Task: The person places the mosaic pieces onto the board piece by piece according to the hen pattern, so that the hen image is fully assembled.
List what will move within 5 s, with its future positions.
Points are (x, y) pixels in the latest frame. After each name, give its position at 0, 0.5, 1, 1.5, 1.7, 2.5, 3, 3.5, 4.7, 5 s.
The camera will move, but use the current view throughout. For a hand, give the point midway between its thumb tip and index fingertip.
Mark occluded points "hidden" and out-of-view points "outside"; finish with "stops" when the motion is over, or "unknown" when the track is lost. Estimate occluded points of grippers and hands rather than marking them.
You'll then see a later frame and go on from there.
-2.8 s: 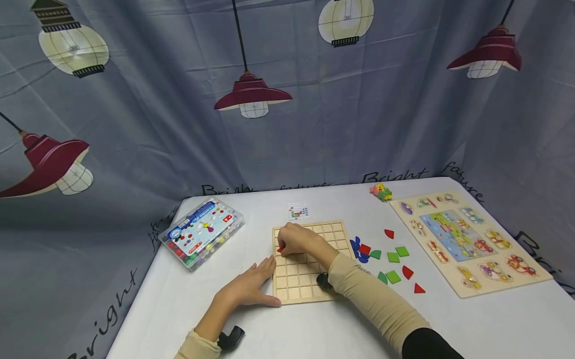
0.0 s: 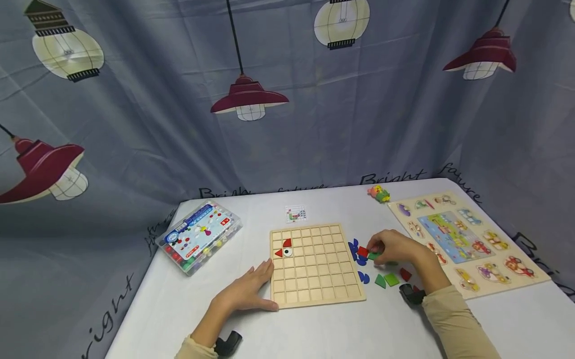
light green square tile: hidden (390, 258) (388, 255) (388, 255) (386, 253) (369, 248) (355, 247) (333, 249) (297, 256) (291, 260)
right hand: (377, 260) (394, 263) (392, 260) (392, 260) (391, 258) (375, 251) (361, 250) (338, 253) (302, 260) (296, 265)

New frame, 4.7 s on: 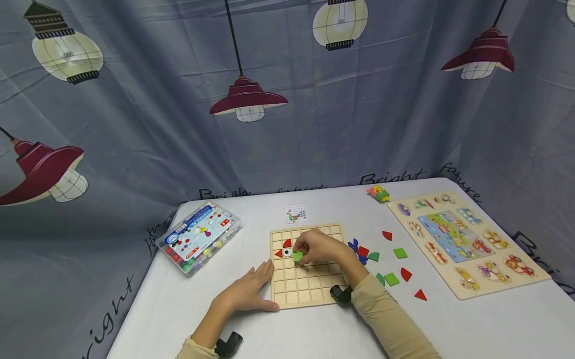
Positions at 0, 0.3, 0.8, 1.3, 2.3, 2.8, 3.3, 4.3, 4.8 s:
right hand: (302, 260) (296, 265) (295, 267) (293, 267) (299, 265) (307, 262) (325, 255) (365, 252) (386, 250)

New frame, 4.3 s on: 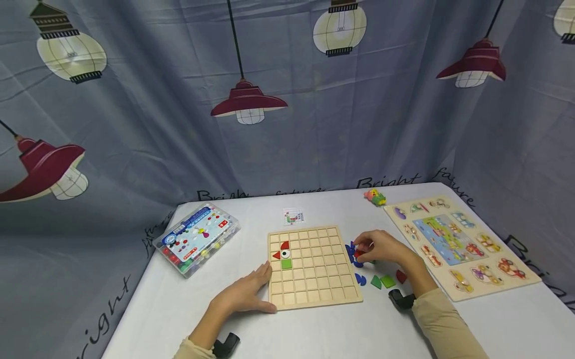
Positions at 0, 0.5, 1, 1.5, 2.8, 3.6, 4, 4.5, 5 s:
light green square tile: (396, 255) (396, 255) (396, 255) (396, 253) (394, 256) (389, 253) (374, 249) (354, 249) (332, 253)
right hand: (362, 254) (383, 252) (395, 255) (401, 257) (400, 260) (395, 257) (380, 253) (359, 252) (337, 257)

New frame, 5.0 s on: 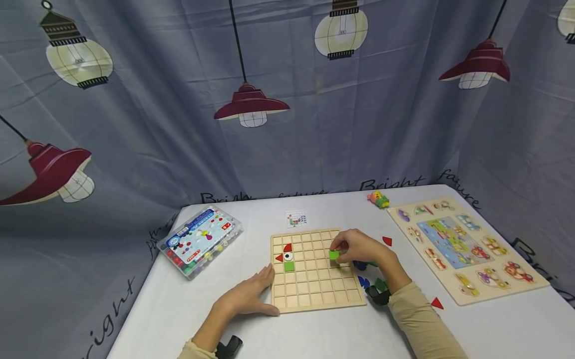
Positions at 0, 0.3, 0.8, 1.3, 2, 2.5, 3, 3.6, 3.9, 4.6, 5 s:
light green square tile: (334, 255) (320, 259) (302, 266) (292, 273) stops
right hand: (339, 259) (326, 263) (307, 271) (298, 277) (295, 281) (295, 281) (295, 281) (300, 276) (308, 274) (346, 263) (369, 260)

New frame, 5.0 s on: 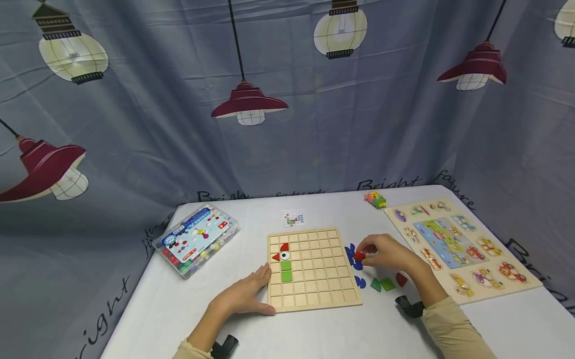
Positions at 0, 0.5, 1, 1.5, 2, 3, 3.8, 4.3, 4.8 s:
dark green quarter-circle tile: (376, 284) (376, 284) (376, 284) (373, 284) (375, 282) (374, 281) (373, 280) (371, 278) (355, 271)
right hand: (366, 260) (381, 277) (386, 283) (380, 288) (377, 286) (378, 286) (377, 286) (374, 282) (360, 276)

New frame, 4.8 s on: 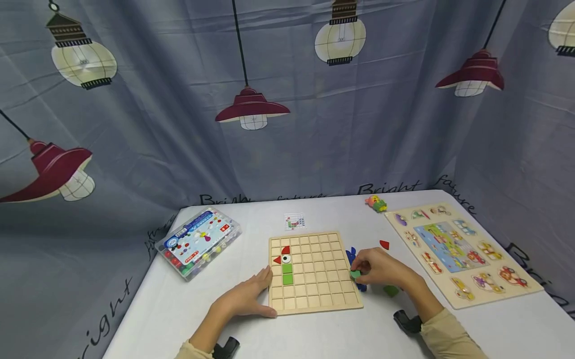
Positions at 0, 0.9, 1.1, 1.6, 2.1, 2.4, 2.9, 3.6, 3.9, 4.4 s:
dark green quarter-circle tile: (356, 274) (306, 280) (295, 283) (288, 289) stops
right hand: (360, 279) (310, 285) (299, 288) (291, 296) (289, 297) (292, 296) (293, 295) (293, 294) (293, 295) (297, 289)

